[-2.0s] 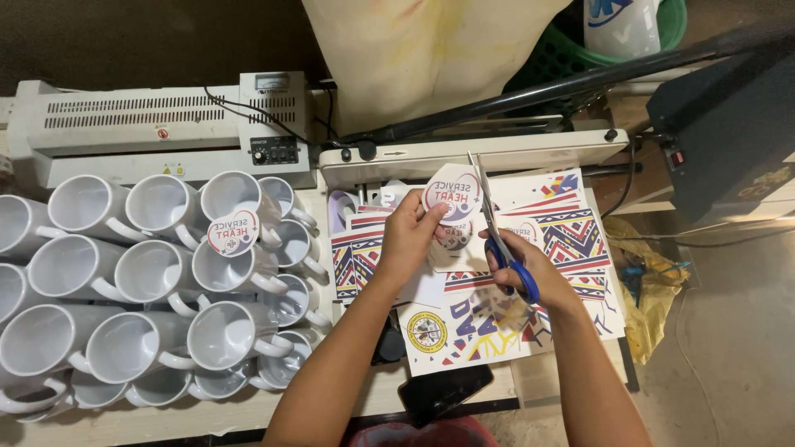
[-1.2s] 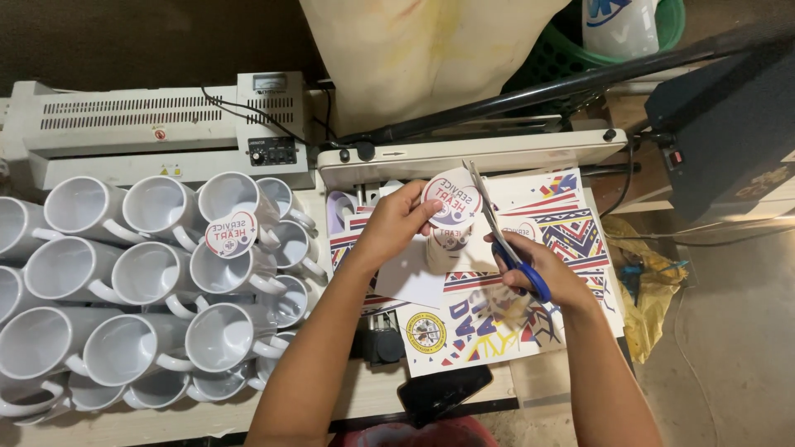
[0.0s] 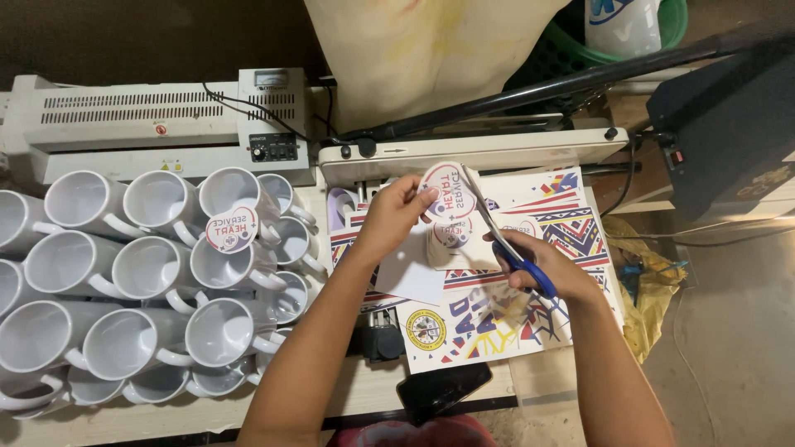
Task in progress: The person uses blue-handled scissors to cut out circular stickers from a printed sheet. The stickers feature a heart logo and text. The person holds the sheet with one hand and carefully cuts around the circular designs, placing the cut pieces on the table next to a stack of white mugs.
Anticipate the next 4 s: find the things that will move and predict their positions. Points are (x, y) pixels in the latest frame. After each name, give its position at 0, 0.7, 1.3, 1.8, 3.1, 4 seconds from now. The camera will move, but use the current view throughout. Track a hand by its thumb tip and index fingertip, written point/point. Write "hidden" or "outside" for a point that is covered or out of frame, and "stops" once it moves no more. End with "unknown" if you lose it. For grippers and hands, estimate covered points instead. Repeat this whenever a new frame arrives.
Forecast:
blue-handled scissors: (508, 245) (492, 243) (486, 242) (487, 241) (503, 232) (502, 245)
left hand: (435, 192)/(437, 189) (442, 199)/(443, 198) (445, 208)/(442, 197) (445, 215)/(447, 207) (441, 197)/(444, 192) (432, 190)/(432, 187)
right hand: (508, 286)/(487, 239) (509, 283)/(473, 240) (497, 280)/(467, 242) (492, 278)/(470, 239) (519, 270)/(488, 234) (500, 283)/(488, 245)

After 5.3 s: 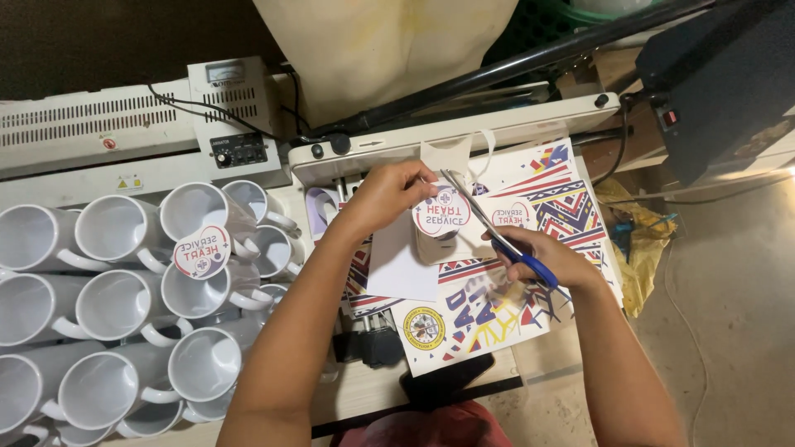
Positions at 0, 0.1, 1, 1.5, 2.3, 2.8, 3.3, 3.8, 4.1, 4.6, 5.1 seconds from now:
blue-handled scissors: (504, 241) (506, 244) (525, 251) (523, 246) (558, 188) (591, 203) (606, 207) (553, 231) (520, 229) stops
heart logo sticker: (441, 211) (441, 212) (468, 216) (465, 213) (509, 204) (545, 199) (560, 200) stops
white paper strip printed with heart logos: (473, 231) (473, 231) (473, 231) (473, 231) (477, 225) (484, 224) (479, 208) (497, 99) (506, 107) (516, 106) (526, 126)
left hand: (435, 191)/(433, 185) (436, 191)/(431, 184) (463, 194)/(464, 189) (463, 192)/(456, 188) (450, 244)/(454, 219) (447, 238)/(447, 202) (435, 203)/(436, 197) (454, 144)/(455, 147) (466, 150)/(468, 148) (470, 151)/(472, 148) (470, 148)/(470, 142)
right hand: (510, 280)/(488, 236) (511, 283)/(490, 239) (528, 295)/(508, 252) (530, 287)/(505, 247) (525, 203)/(542, 181) (563, 207)/(585, 195) (578, 207)/(598, 200) (550, 254)/(543, 212) (526, 275)/(492, 219) (511, 265)/(496, 224) (511, 274)/(496, 227)

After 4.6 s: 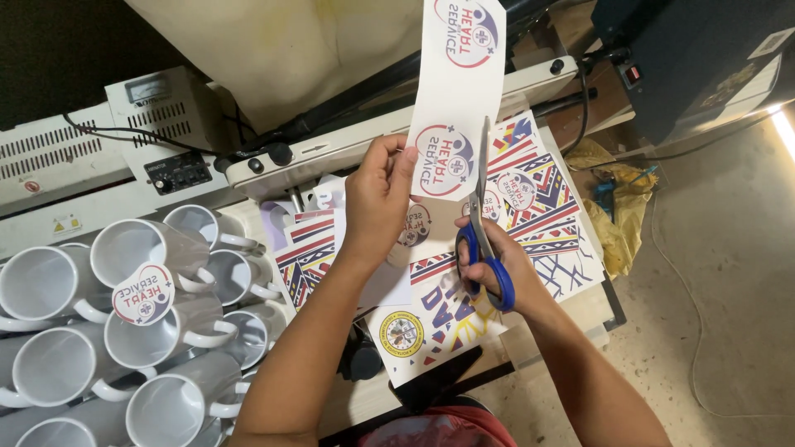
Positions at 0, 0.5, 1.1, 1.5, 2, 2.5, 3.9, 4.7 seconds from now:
white paper strip printed with heart logos: (456, 98) (470, 119) (491, 124) (516, 136) (537, 150) (531, 165) hidden hidden
left hand: (414, 152)/(417, 147) (413, 149)/(414, 141) (415, 151)/(418, 144) (421, 155)/(421, 146) (435, 182)/(435, 172) (438, 187)/(435, 184) (420, 166)/(419, 161) (436, 188)/(439, 187)
right hand: (472, 272)/(456, 224) (474, 280)/(457, 226) (473, 284)/(463, 229) (473, 277)/(464, 227) (490, 276)/(471, 223) (495, 277)/(469, 225) (491, 285)/(474, 232) (496, 282)/(476, 229)

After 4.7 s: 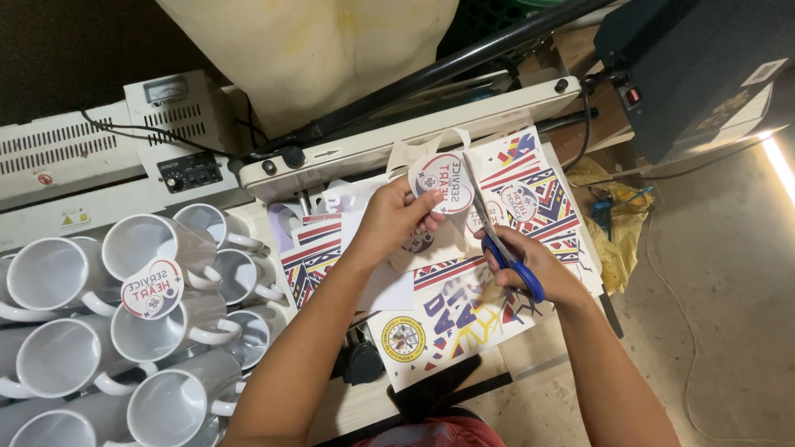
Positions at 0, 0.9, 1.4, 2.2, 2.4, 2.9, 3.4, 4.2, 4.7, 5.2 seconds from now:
heart logo sticker: (442, 183) (454, 188) (454, 194) (453, 195) (452, 198) (450, 192) (452, 201) (451, 203) (447, 205) (447, 208)
left hand: (439, 193)/(442, 193) (449, 200)/(452, 200) (449, 205)/(450, 207) (442, 199)/(439, 204) (443, 200)/(439, 207) (443, 183)/(437, 197) (445, 193)/(438, 197) (445, 190)/(439, 195) (443, 188)/(438, 194) (447, 194)/(441, 198)
right hand: (496, 285)/(476, 235) (499, 273)/(464, 236) (499, 271)/(459, 234) (496, 276)/(469, 230) (509, 279)/(472, 230) (502, 277)/(481, 234) (517, 283)/(479, 232) (515, 289)/(483, 238) stops

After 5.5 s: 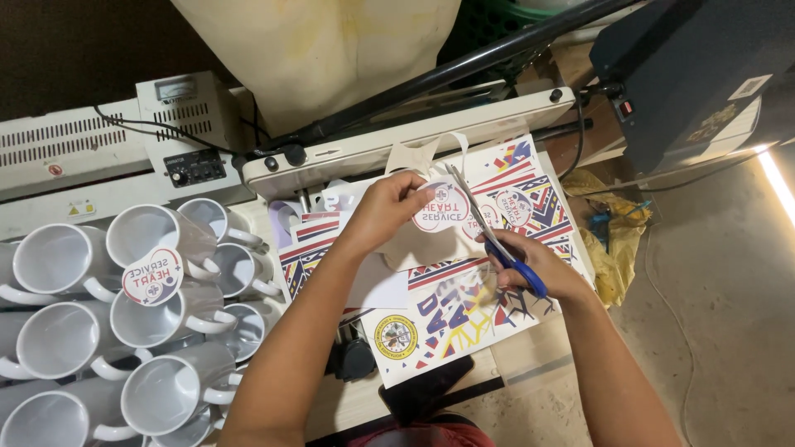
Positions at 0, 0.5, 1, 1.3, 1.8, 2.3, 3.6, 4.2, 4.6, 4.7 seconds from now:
blue-handled scissors: (497, 241) (499, 241) (503, 243) (502, 245) (501, 247) (486, 237) (550, 204) (391, 215) (361, 215) (354, 216)
heart logo sticker: (513, 207) (513, 207) (513, 207) (513, 207) (513, 207) (513, 207) (510, 217) (358, 240) (333, 250) (323, 251)
heart logo sticker: (441, 206) (442, 209) (443, 211) (440, 212) (432, 208) (411, 217) (499, 225) (353, 244) (326, 255) (316, 256)
left hand: (433, 194)/(429, 198) (435, 202)/(433, 199) (439, 215)/(437, 221) (435, 216)/(431, 219) (424, 206)/(422, 208) (401, 208)/(402, 209) (483, 221)/(489, 218) (340, 259)/(333, 245) (294, 267)/(294, 249) (282, 270)/(287, 255)
right hand: (498, 286)/(480, 239) (499, 284)/(483, 239) (508, 291)/(483, 240) (507, 290)/(485, 245) (503, 292)/(486, 245) (493, 274)/(474, 240) (524, 222)/(540, 200) (365, 248)/(380, 210) (337, 245)/(352, 205) (331, 242)/(347, 202)

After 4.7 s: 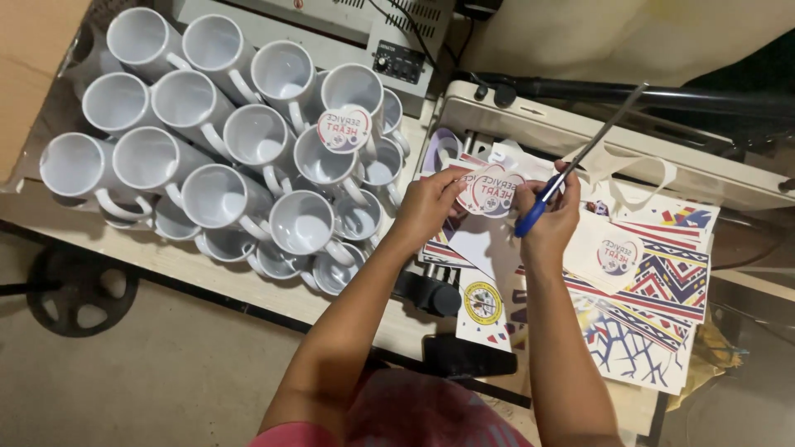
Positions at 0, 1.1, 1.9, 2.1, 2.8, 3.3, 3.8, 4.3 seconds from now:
blue-handled scissors: (560, 178) (394, 102) (548, 174) (605, 213) (666, 237) (628, 205) (609, 188) (560, 230)
heart logo sticker: (492, 192) (346, 119) hidden hidden hidden hidden hidden hidden
heart logo sticker: (488, 192) (349, 122) (349, 133) stops
white paper strip printed with heart logos: (613, 245) (613, 245) (613, 245) (547, 198) (610, 168) (563, 186) (535, 200) (519, 180)
left hand: (464, 185)/(471, 177) (329, 113)/(324, 85) (469, 181)/(469, 164) (524, 198)/(524, 170) (544, 169)/(549, 160) (519, 225)/(512, 203) (518, 194)/(508, 157) (493, 173)/(483, 178)
right hand: (524, 187)/(559, 162) (361, 121)/(394, 88) (520, 191)/(553, 170) (570, 221)/(613, 208) (634, 230)/(657, 225) (583, 206)/(611, 194) (557, 208)/(588, 181) (530, 252)/(545, 219)

